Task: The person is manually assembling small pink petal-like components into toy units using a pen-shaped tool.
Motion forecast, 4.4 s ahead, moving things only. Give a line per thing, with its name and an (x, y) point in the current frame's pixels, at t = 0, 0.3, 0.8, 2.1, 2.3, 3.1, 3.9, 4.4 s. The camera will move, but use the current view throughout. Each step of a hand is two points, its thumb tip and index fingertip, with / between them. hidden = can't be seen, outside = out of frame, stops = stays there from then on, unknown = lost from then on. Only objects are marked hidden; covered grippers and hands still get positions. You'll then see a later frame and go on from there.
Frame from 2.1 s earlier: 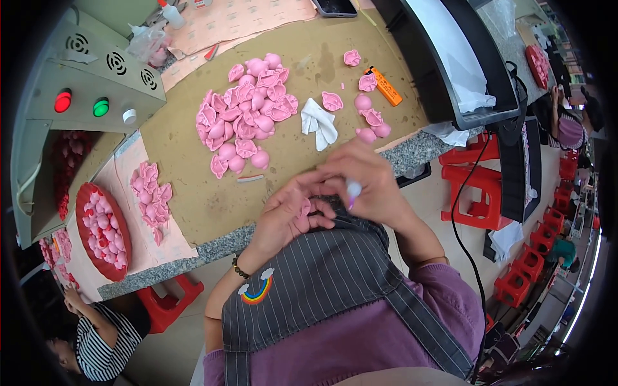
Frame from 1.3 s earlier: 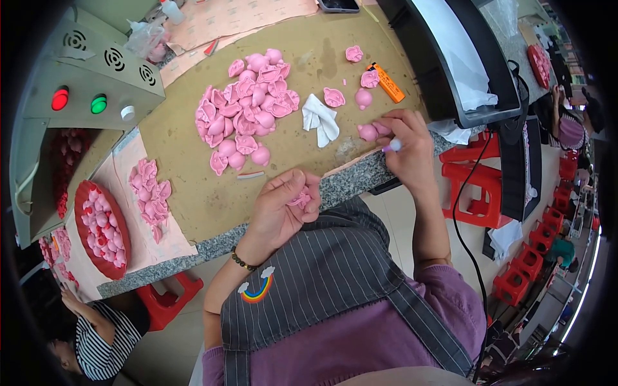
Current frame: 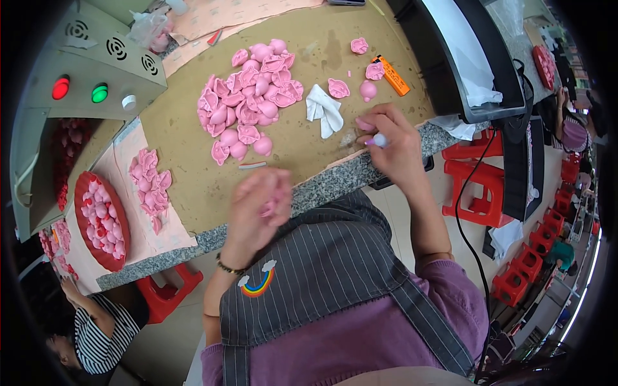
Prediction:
white and purple pen-shaped tool: (378, 140) (410, 112) (401, 109) (394, 122) (387, 84) (380, 65) (256, 220) (238, 212)
pink petal piece: (365, 124) (380, 111) (338, 153) hidden hidden hidden hidden hidden
pink petal piece: (368, 90) (368, 90) (369, 89) (325, 157) (321, 168) hidden hidden hidden
pink petal piece: (375, 70) (375, 70) (375, 70) (375, 70) (371, 71) (314, 142) hidden hidden
pink petal piece: (359, 45) (359, 45) (359, 45) (359, 45) (359, 45) (357, 60) (219, 245) (213, 222)
left hand: (267, 178)/(285, 176) (164, 174)/(161, 161) (337, 186)/(346, 163) (304, 135)/(333, 131) (309, 139)/(335, 143) (311, 133)/(337, 129) (169, 181)/(148, 177) (221, 220)/(188, 210)
right hand: (369, 136)/(365, 122) (384, 110)/(383, 103) (377, 101)/(379, 93) (354, 131)/(355, 116) (383, 77)/(377, 62) (357, 57)/(355, 52) (239, 222)/(222, 214) (225, 218)/(211, 216)

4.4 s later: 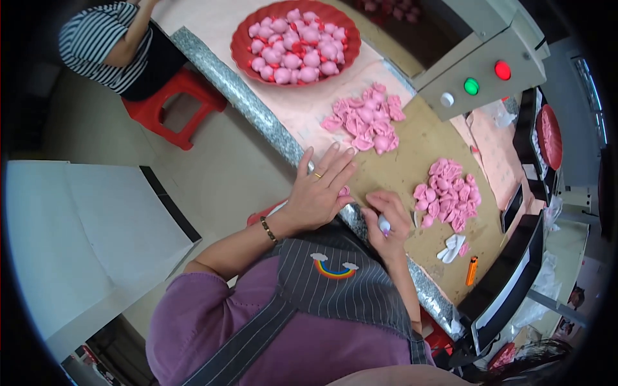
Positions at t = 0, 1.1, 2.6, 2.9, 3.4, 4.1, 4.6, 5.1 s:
white and purple pen-shaped tool: (384, 225) (392, 219) (449, 253) (451, 241) (443, 266) (437, 255) (465, 236) (470, 239)
small white cloth: (451, 248) (451, 248) hidden hidden (443, 257) (436, 272) stops
handful of pink petal pieces: (355, 118) (294, 8) hidden hidden hidden hidden hidden hidden
left hand: (350, 200)/(353, 166) (315, 11)/(316, 4) (399, 205)/(419, 186) (421, 215)/(442, 195) (437, 232)/(451, 230) (420, 226)/(426, 241) (416, 235)/(424, 240) (417, 234)/(426, 236)
right hand: (366, 210)/(370, 200) (374, 204)/(376, 201) (441, 238)/(450, 232) (449, 236)/(462, 228) (438, 256)/(452, 249) (437, 241)/(447, 235) (462, 227)/(469, 219) (462, 227)/(465, 221)

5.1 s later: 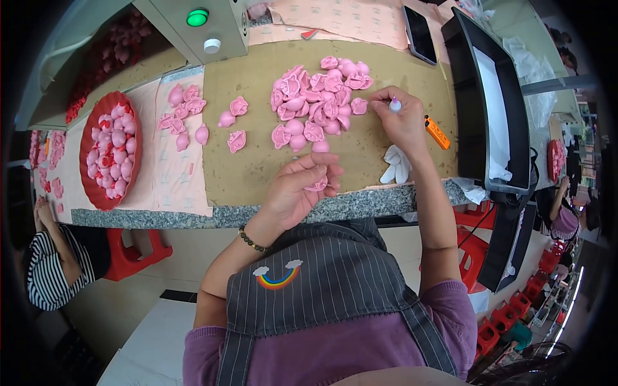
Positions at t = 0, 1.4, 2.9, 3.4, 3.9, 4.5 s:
white and purple pen-shaped tool: (395, 104) (385, 97) (366, 92) (375, 152) (370, 110) (381, 113)
bunch of pink petal pieces: (317, 182) (331, 182) (324, 177) (329, 177) (323, 187) (321, 185)
left hand: (320, 167)/(335, 156) (338, 167)/(351, 160) (334, 170)/(342, 159) (314, 147)/(347, 151) (332, 177)/(341, 165) (330, 175)/(341, 164)
right hand: (373, 103)/(370, 95) (371, 97)/(368, 81) (355, 91)/(347, 78) (353, 147)/(343, 127) (364, 118)/(350, 107) (367, 112)/(362, 104)

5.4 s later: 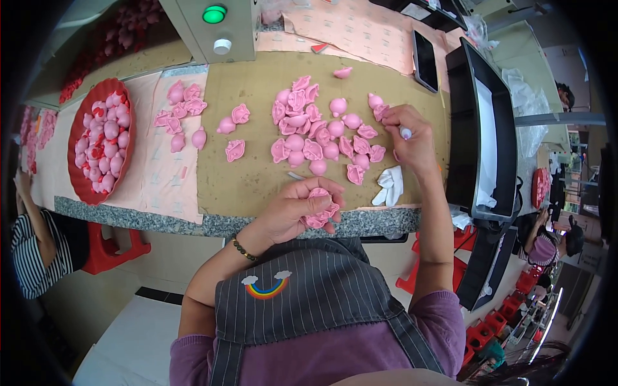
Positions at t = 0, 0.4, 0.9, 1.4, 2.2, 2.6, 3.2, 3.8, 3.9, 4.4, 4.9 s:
white and purple pen-shaped tool: (406, 133) (418, 123) (389, 115) (390, 117) (409, 97) (351, 114) (346, 98) (365, 122) (363, 123) (375, 112) (382, 105)
pink petal piece: (338, 106) (338, 106) (338, 106) (338, 106) (338, 106) (336, 108) (332, 94) (328, 103) stops
left hand: (326, 198)/(341, 192) (325, 197)/(340, 192) (321, 192)/(341, 189) (323, 185)/(344, 191) (322, 190)/(338, 190) stops
right hand: (391, 124)/(388, 118) (401, 114)/(399, 110) (378, 112)/(380, 106) (370, 118)/(374, 107) (388, 99)/(387, 99) (348, 111)/(346, 99) (342, 100)/(336, 86) (354, 125)/(358, 113) (355, 130)/(358, 116) (364, 116)/(364, 109) (369, 108)/(369, 106)

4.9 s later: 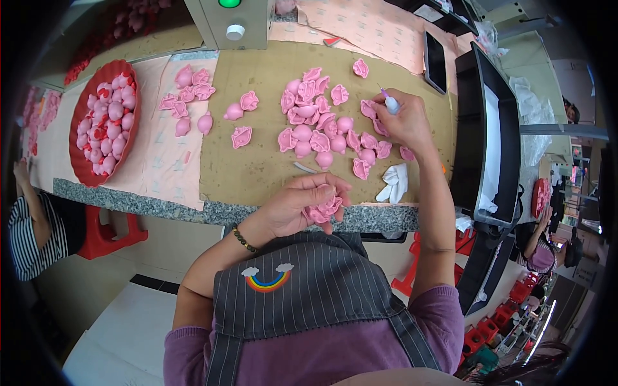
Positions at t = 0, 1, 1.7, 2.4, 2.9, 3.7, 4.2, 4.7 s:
white and purple pen-shaped tool: (391, 102) (372, 138) (364, 195) (353, 180) (368, 160) (373, 149) (325, 230) (340, 203)
bunch of pink petal pieces: (323, 208) (323, 208) (317, 216) (312, 217) (302, 222) (303, 214) (292, 205) (94, 211)
pink petal piece: hidden (358, 131) (367, 121) stops
pink petal piece: hidden (333, 149) (333, 149) (333, 148) (352, 143) (355, 133) hidden hidden
left hand: (330, 187)/(348, 188) (329, 187)/(348, 187) (326, 194)/(345, 197) (318, 195)/(336, 197) (306, 198)/(324, 199) (306, 196)/(322, 193) (278, 168)/(313, 170) (78, 205)/(83, 192)
right hand: (378, 105)/(378, 102) (367, 138)/(355, 126) (354, 176)/(349, 160) (345, 166)/(345, 149) (360, 149)/(357, 136) (363, 140)/(362, 129) (303, 212)/(294, 194) (312, 205)/(314, 198)

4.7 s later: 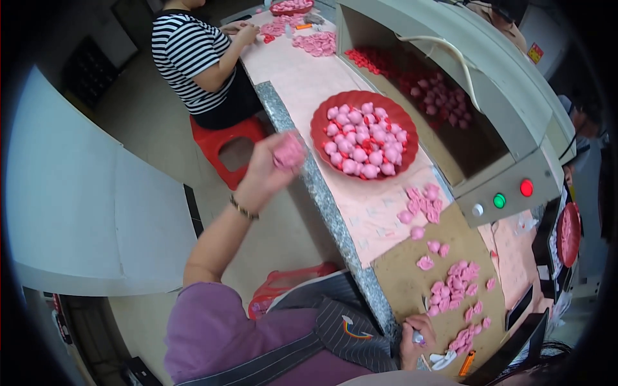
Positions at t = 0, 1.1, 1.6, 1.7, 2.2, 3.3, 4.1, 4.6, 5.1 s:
white and purple pen-shaped tool: (418, 338) (420, 332) (425, 320) (424, 320) (451, 324) (447, 328) (429, 338) (443, 335) (439, 337)
pink petal piece: (435, 307) (435, 307) (430, 305) (431, 308) (443, 312) (431, 330) (429, 328) (440, 321) (420, 315)
pink petal piece: (440, 282) (440, 282) (440, 282) (439, 282) (436, 284) hidden (437, 304) stops
left hand: (285, 131)/(298, 132) (250, 48)/(255, 44) (421, 276)/(433, 274) (430, 283)/(443, 281) (430, 280)/(439, 282) (438, 288)/(443, 284) (441, 285)/(442, 278) (440, 286)/(444, 276) (427, 293)/(426, 313)
right hand: (405, 324)/(409, 322) (407, 318)/(409, 316) (425, 315)/(434, 306) (423, 319)/(435, 308) (449, 315)/(451, 312) (439, 318)/(447, 314) (425, 327)/(432, 324) (437, 317)/(444, 317) (430, 315)/(438, 311)

